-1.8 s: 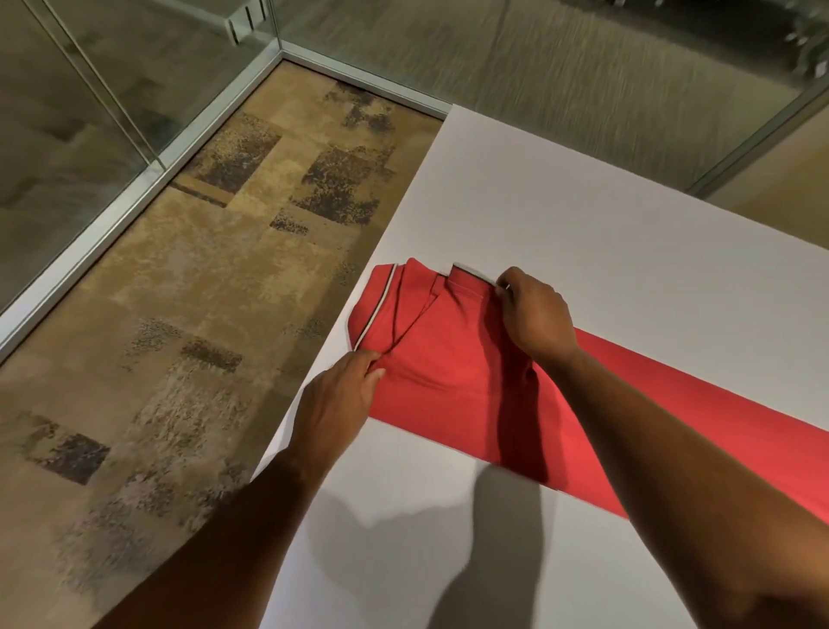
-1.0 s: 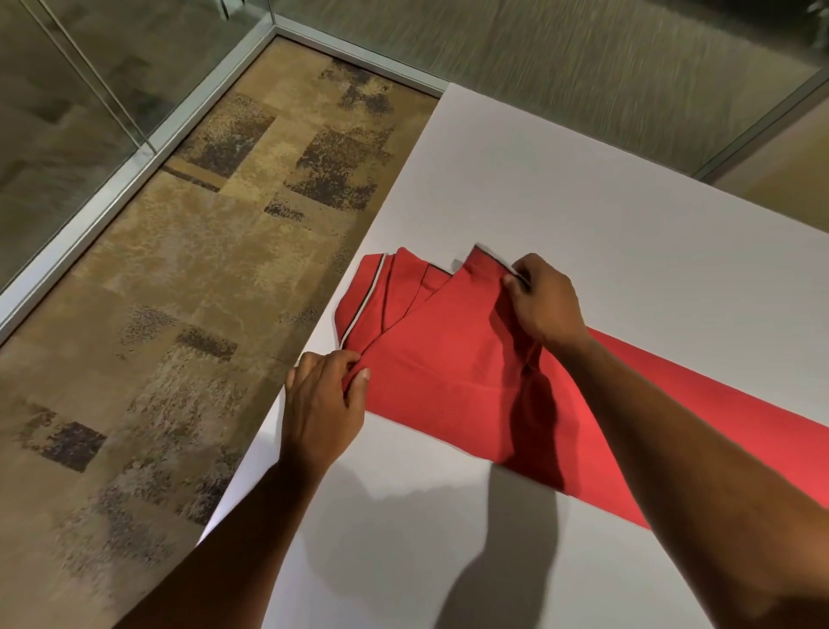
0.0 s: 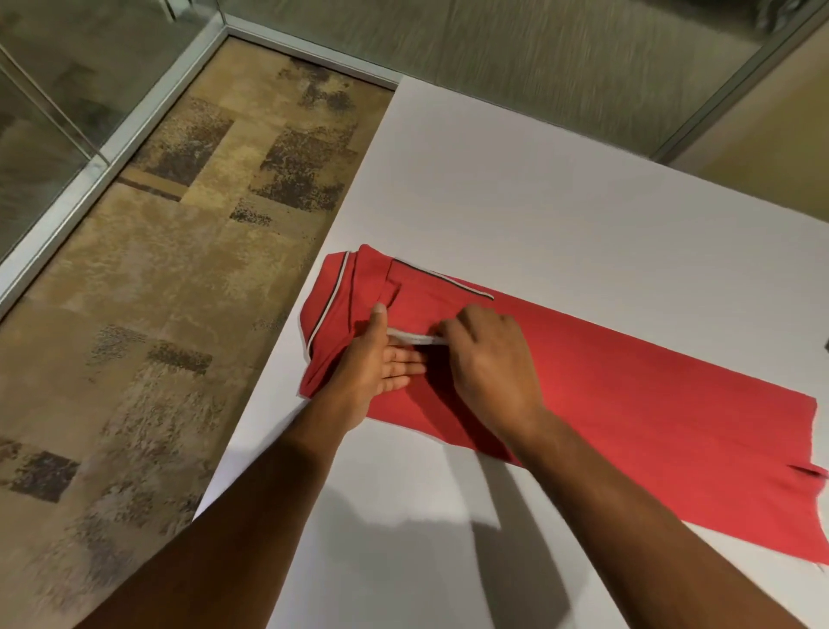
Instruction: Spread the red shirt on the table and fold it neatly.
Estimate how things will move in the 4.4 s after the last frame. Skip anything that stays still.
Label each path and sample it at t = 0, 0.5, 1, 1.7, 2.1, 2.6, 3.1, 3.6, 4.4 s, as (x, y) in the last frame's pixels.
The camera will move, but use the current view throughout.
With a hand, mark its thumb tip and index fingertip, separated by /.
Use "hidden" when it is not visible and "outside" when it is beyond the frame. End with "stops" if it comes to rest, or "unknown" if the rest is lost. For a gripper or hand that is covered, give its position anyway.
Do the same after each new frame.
red polo shirt: (570, 396) (567, 405) (571, 405) (565, 396) (558, 393) (554, 389) (570, 382) stops
left hand: (379, 305)/(414, 340) (380, 365)/(379, 361) (391, 332)/(382, 328) (377, 327)/(395, 313) (421, 356)/(434, 342) (421, 368)/(415, 318) (454, 365)/(455, 326) (503, 397)/(508, 348) (587, 422)/(591, 375)
right hand: (456, 341)/(453, 339) (467, 416)/(468, 403) (490, 380)/(496, 381) (480, 398)/(492, 361) (443, 388)/(453, 348) (441, 373)/(477, 339) (484, 395)/(498, 350) (592, 415)/(609, 377) (717, 451)/(741, 418)

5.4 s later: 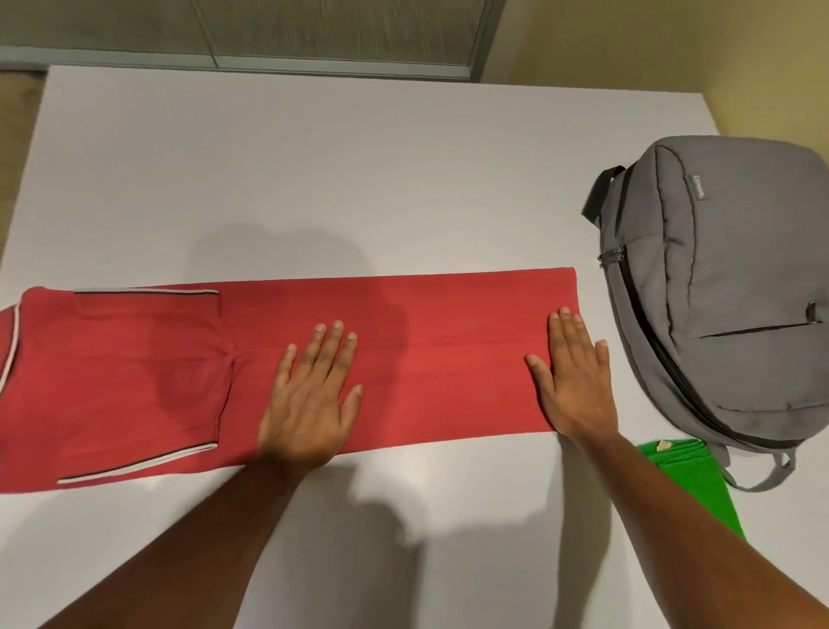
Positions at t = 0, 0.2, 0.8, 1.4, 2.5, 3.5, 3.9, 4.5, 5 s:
red polo shirt: (266, 370) (266, 370) (278, 374) (318, 356) (288, 350) (219, 374) (192, 376) (175, 383) (183, 381)
left hand: (353, 385)/(347, 334) (354, 386)/(348, 334) (361, 373)/(353, 331) (556, 289)/(568, 253) (544, 273)/(565, 275) (357, 310)/(330, 265) (288, 314)/(291, 299) (261, 318)/(275, 290) (286, 330)/(299, 310)
right hand: (535, 352)/(557, 315) (536, 350)/(560, 315) (566, 399)/(595, 406) (570, 391)/(599, 403) (559, 384)/(564, 391) (357, 423)/(350, 405) (283, 433)/(276, 410) (254, 455)/(252, 410) (337, 367)/(329, 340)

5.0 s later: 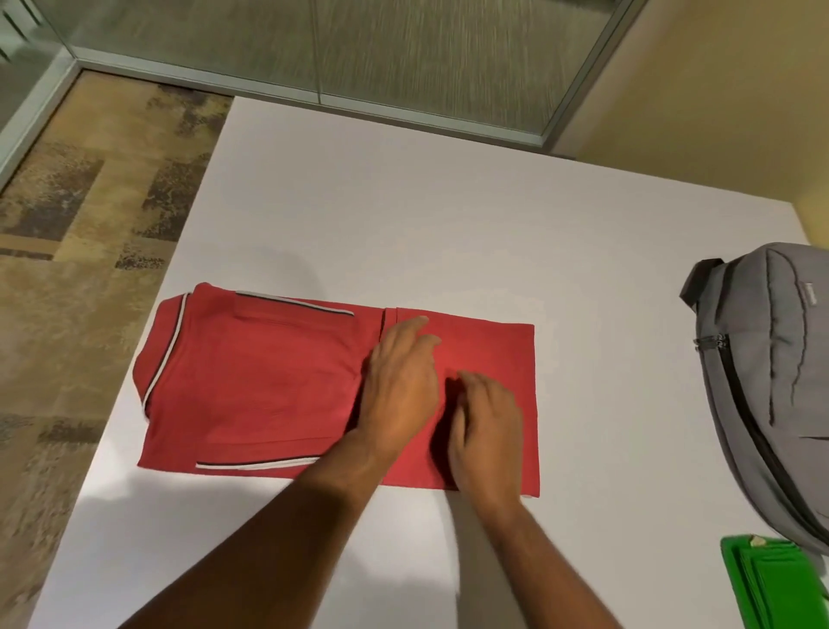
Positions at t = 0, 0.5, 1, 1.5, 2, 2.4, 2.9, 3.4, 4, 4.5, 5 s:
red polo shirt: (334, 393) (343, 394) (343, 394) (343, 394) (343, 394) (340, 402) (343, 395) (352, 400) (384, 412) (480, 424) (479, 416)
left hand: (419, 360)/(432, 344) (457, 370)/(439, 319) (459, 397)/(438, 349) (446, 403)/(427, 356) (299, 359)/(321, 311) (222, 304)/(211, 279) (224, 293)/(208, 288) (265, 287)/(241, 271) (303, 267)/(303, 263) (514, 308)/(517, 308) (483, 326)/(493, 310)
right hand: (465, 404)/(457, 377) (484, 362)/(514, 332) (477, 406)/(502, 370) (476, 413)/(507, 377) (318, 454)/(333, 422) (151, 477)/(190, 426) (189, 473)/(179, 435) (214, 482)/(189, 442) (304, 470)/(280, 441) (512, 472)/(516, 450) (511, 461)/(536, 456)

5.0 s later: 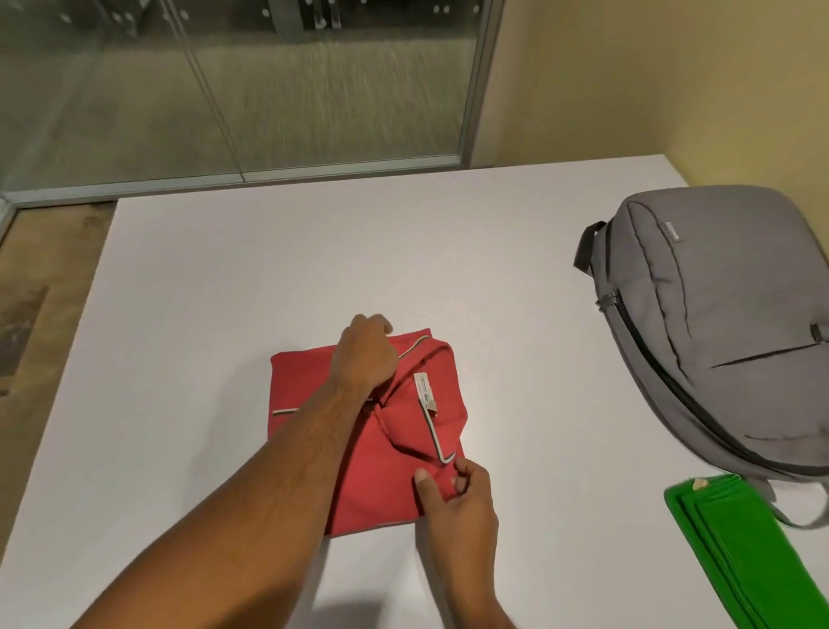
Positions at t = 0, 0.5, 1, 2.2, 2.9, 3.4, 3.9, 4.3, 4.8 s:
left hand: (374, 345)/(386, 327) (396, 349)/(407, 351) (414, 323)/(417, 320) (421, 384)/(410, 405) (407, 425)/(423, 399) (388, 409)/(396, 391) (405, 370)/(398, 359) (427, 391)/(438, 370) (406, 403)/(416, 366)
right hand: (418, 471)/(447, 459) (449, 474)/(442, 476) (462, 473)/(455, 471) (450, 453)/(446, 442) (444, 436)/(443, 427) (459, 432)/(461, 435) (463, 414)/(464, 423) (453, 372)/(443, 338) (478, 363)/(474, 361)

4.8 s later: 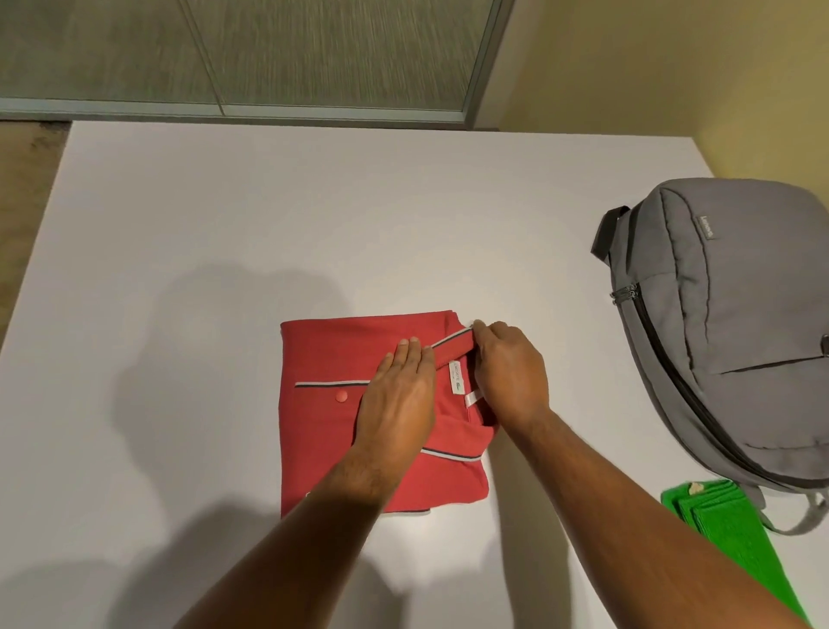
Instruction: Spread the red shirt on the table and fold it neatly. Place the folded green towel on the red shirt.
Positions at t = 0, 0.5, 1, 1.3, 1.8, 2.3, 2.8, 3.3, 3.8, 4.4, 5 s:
folded green towel: (732, 542) (732, 542) (732, 542) (732, 542) (732, 542) (732, 542) (732, 542) (732, 542) (726, 542) (710, 547) (639, 522)
left hand: (408, 391)/(420, 350) (430, 375)/(420, 347) (349, 371)/(343, 336) (358, 379)/(340, 335) (363, 415)/(343, 364) (364, 420)/(347, 373) (461, 421)/(445, 364) (655, 494)/(644, 438) (761, 544)/(728, 478) (714, 533)/(728, 482) (625, 522)/(645, 489)
right hand: (488, 352)/(483, 349) (455, 311)/(457, 322) (433, 337)/(425, 322) (397, 369)/(409, 331) (389, 413)/(409, 367) (393, 419)/(418, 371) (475, 445)/(500, 398) (658, 519)/(682, 484) (761, 564)/(791, 546) (756, 574)/(783, 563) (688, 561)/(710, 547)

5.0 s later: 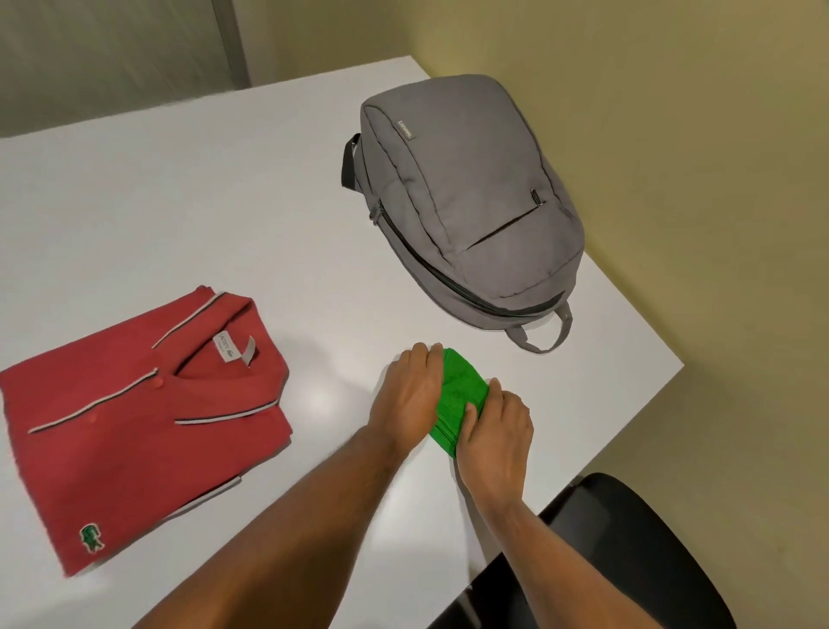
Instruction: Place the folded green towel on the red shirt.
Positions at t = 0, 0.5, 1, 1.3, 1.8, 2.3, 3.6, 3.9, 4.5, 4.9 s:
red polo shirt: (145, 421) (145, 421) (145, 421) (145, 421) (145, 421) (145, 421) (151, 424) (152, 424) (142, 440) (95, 477)
folded green towel: (456, 396) (371, 393) (189, 386) (181, 393) (175, 397) (178, 399) (160, 405) (157, 397) (149, 409) (104, 449)
left hand: (427, 401)/(433, 367) (318, 369)/(338, 329) (97, 327)/(123, 292) (102, 364)/(99, 312) (126, 388)/(115, 349) (124, 387)/(113, 344) (101, 394)/(78, 359) (126, 363)/(128, 320) (119, 384)/(122, 345) (52, 446)/(33, 407)
right hand: (476, 405)/(495, 387) (387, 393)/(405, 402) (189, 390)/(206, 367) (181, 416)/(197, 388) (152, 397)/(144, 354) (162, 400)/(155, 353) (150, 403)/(130, 357) (167, 405)/(192, 353) (147, 428)/(183, 374) (95, 467)/(111, 401)

